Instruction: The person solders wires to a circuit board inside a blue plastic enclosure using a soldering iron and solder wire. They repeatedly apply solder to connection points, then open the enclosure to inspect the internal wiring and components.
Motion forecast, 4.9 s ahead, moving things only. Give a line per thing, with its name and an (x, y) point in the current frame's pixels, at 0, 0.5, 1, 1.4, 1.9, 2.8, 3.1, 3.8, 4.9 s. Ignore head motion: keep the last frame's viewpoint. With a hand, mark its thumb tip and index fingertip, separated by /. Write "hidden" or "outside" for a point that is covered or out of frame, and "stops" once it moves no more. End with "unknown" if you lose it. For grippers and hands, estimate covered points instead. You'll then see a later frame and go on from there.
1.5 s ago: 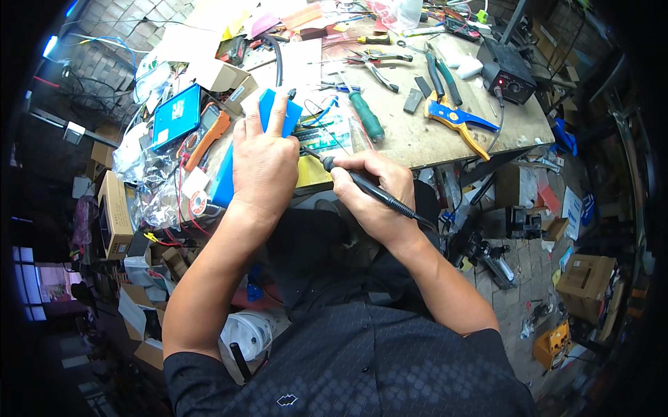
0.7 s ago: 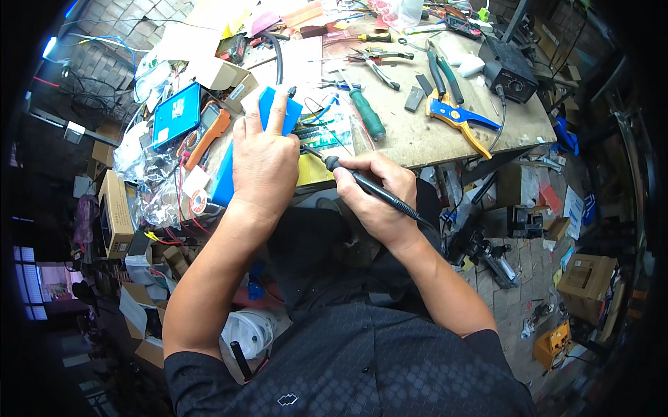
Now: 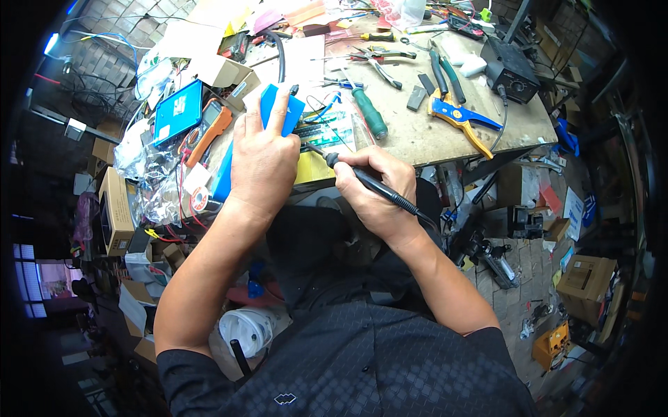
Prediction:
left hand: (287, 149)/(284, 150) (284, 144)/(281, 144) (286, 146)/(284, 147) (286, 147)/(282, 147) (289, 138)/(289, 116) (288, 135)/(276, 78) (287, 135)/(277, 78) (291, 141)/(277, 79) (289, 206)/(248, 162)

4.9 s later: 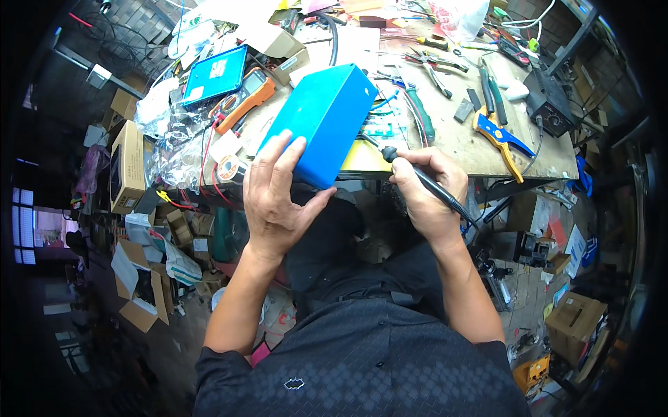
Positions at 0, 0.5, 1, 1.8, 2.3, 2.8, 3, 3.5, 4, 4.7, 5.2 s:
spool of solder wire: (232, 169) (232, 169) (234, 169) (221, 197) (258, 244) (308, 197) (310, 192) stops
left hand: (326, 191)/(298, 138) (304, 171)/(281, 123) (259, 182)/(218, 157) (228, 192)/(214, 185) (287, 251)/(244, 223) (331, 203)/(302, 181) (332, 198)/(303, 178) stops

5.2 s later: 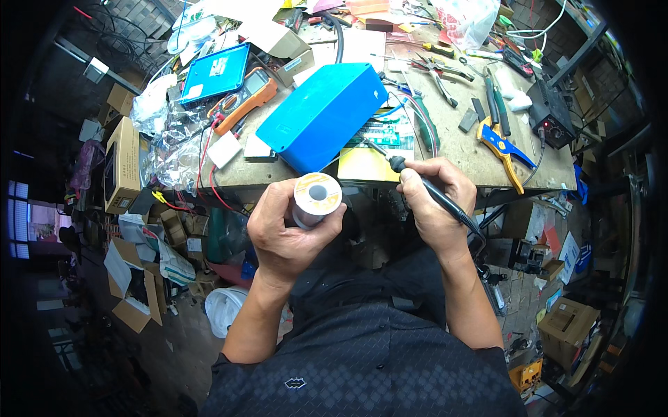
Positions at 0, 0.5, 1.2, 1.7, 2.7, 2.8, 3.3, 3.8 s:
spool of solder wire: (316, 199) (316, 198) (318, 197) (319, 197) (270, 216) (245, 217) (224, 193) (213, 169)
left hand: (339, 207)/(312, 185) (340, 206)/(312, 185) (340, 204)/(314, 185) (340, 203)/(314, 184) (296, 219)/(266, 202) (269, 218)/(241, 205) (233, 191)/(222, 183) (224, 173)/(193, 167)

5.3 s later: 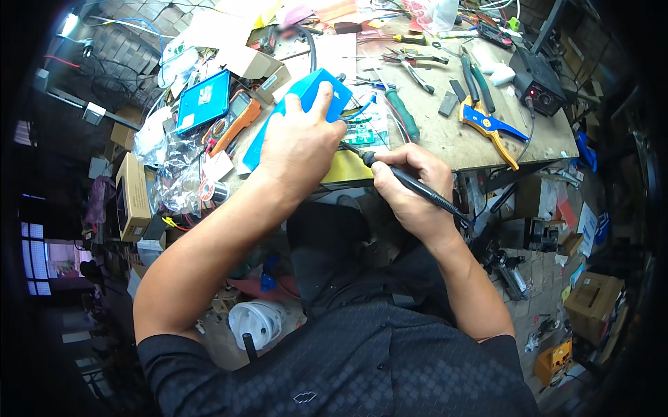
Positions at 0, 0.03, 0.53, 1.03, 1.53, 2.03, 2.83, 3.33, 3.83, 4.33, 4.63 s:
black soldering iron: (398, 175) (398, 175) (398, 176) (398, 179) (398, 177) (397, 178) (397, 178) (396, 179) (395, 178) (394, 180) (387, 184)
left hand: (322, 141)/(326, 135) (321, 141)/(325, 135) (317, 143)/(322, 137) (321, 140)/(322, 135) (314, 142)/(319, 134) (316, 138)/(319, 134) (322, 146)/(328, 113) (319, 146)/(328, 110) (307, 145)/(327, 111) (341, 112)/(339, 93) (357, 77)/(360, 71)

